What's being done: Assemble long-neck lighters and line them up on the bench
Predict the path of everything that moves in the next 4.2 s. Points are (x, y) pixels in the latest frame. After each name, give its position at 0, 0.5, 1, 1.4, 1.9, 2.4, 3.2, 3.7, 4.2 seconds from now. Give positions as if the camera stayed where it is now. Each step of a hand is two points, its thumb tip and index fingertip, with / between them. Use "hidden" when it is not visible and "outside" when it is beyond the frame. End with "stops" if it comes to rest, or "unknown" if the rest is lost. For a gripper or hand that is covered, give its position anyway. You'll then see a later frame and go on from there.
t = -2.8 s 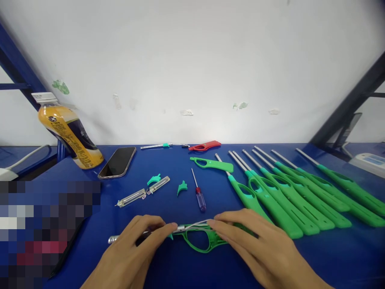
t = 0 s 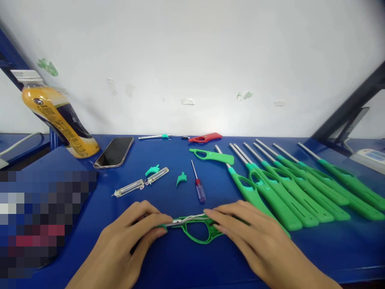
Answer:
open green lighter body with metal neck: (197, 225) (198, 224) (198, 223) (198, 224) (198, 224) (198, 224) (203, 222) (205, 224) (206, 230)
teal plastic trigger: (182, 178) (182, 178) (182, 178) (182, 178) (182, 178) (182, 178) (197, 213) (207, 226) (212, 232)
left hand: (174, 216)/(174, 213) (164, 226)/(170, 227) (165, 224)/(170, 228) (166, 225)/(171, 226) (136, 194)/(140, 182) (147, 187)/(149, 181) (171, 202)/(176, 207) (173, 230)/(188, 227) (183, 225)/(193, 234)
right hand: (226, 227)/(204, 213) (224, 225)/(207, 210) (226, 219)/(215, 211) (223, 221)/(214, 217) (223, 225)/(215, 218) (223, 225)/(215, 215) (224, 219)/(224, 223) (224, 224)/(225, 227) (224, 232)/(226, 234)

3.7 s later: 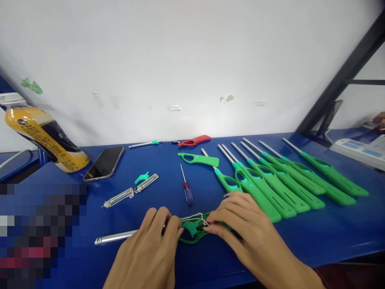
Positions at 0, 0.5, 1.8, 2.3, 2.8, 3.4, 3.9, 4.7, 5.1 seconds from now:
left hand: (162, 235)/(177, 231) (170, 230)/(181, 237) (173, 224)/(181, 226) (167, 229)/(175, 229) (174, 232)/(181, 232) (178, 230)/(185, 231) stops
right hand: (207, 224)/(208, 227) (206, 232)/(208, 233) (209, 225)/(206, 228) (212, 221)/(206, 224) (213, 225)/(206, 227) (214, 228)/(207, 235) (212, 227)/(207, 232) stops

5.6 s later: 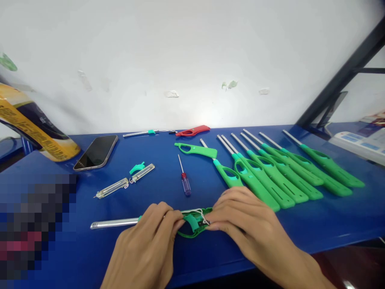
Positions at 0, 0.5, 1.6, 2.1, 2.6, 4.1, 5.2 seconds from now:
teal plastic trigger: (192, 221) (191, 219) (188, 214) (189, 215) (191, 218) (192, 219) (193, 221)
left hand: (173, 220)/(181, 222) (171, 215)/(186, 217) (170, 211)/(181, 211) (171, 210)/(182, 210) (165, 216)/(183, 210) (163, 231)/(183, 211) (182, 242)/(192, 228)
right hand: (209, 221)/(205, 225) (207, 224)/(202, 222) (205, 222)/(197, 226) (203, 222)/(203, 210) (206, 221)/(203, 223) stops

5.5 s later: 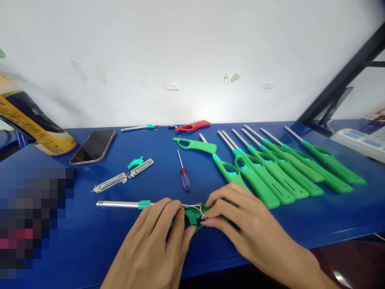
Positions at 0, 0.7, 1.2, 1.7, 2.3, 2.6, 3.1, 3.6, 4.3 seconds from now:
left hand: (180, 237)/(190, 222) (181, 238)/(187, 221) (178, 237)/(187, 224) (180, 237)/(189, 223) (150, 215)/(159, 200) (149, 217)/(156, 212) (137, 224)/(159, 215) (151, 219)/(161, 206) (112, 183)/(121, 176)
right hand: (207, 216)/(208, 221) (207, 219)/(206, 224) (205, 219)/(205, 222) (206, 224)/(206, 228) (203, 227)/(203, 224) (204, 225)/(203, 222) (205, 224)/(203, 221) (205, 223)/(205, 218) (166, 164)/(155, 164)

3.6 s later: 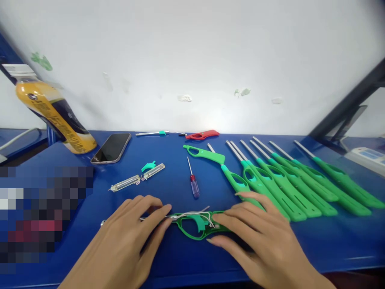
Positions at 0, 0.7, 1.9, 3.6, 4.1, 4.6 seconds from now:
clear lighter fuel tank: (154, 171) (151, 172) (233, 204) (214, 231) (208, 238) (230, 206)
left hand: (163, 220)/(172, 210) (129, 183)/(135, 178) (136, 183)/(139, 185) unknown
right hand: (215, 230)/(215, 225) (178, 169)/(167, 169) (234, 201)/(228, 203) (221, 238)/(204, 226) (216, 249)/(201, 232) (233, 210)/(222, 210)

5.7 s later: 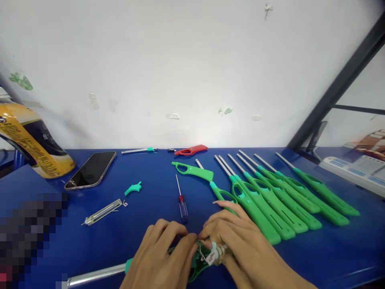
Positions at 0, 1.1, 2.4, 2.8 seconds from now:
clear lighter fuel tank: (219, 250) (215, 239) (213, 241) (213, 242)
left hand: (186, 245)/(196, 241) (188, 247)/(199, 245) stops
right hand: (218, 237)/(209, 251) (220, 233)/(226, 257) (219, 237)/(227, 262) (219, 240)/(219, 260)

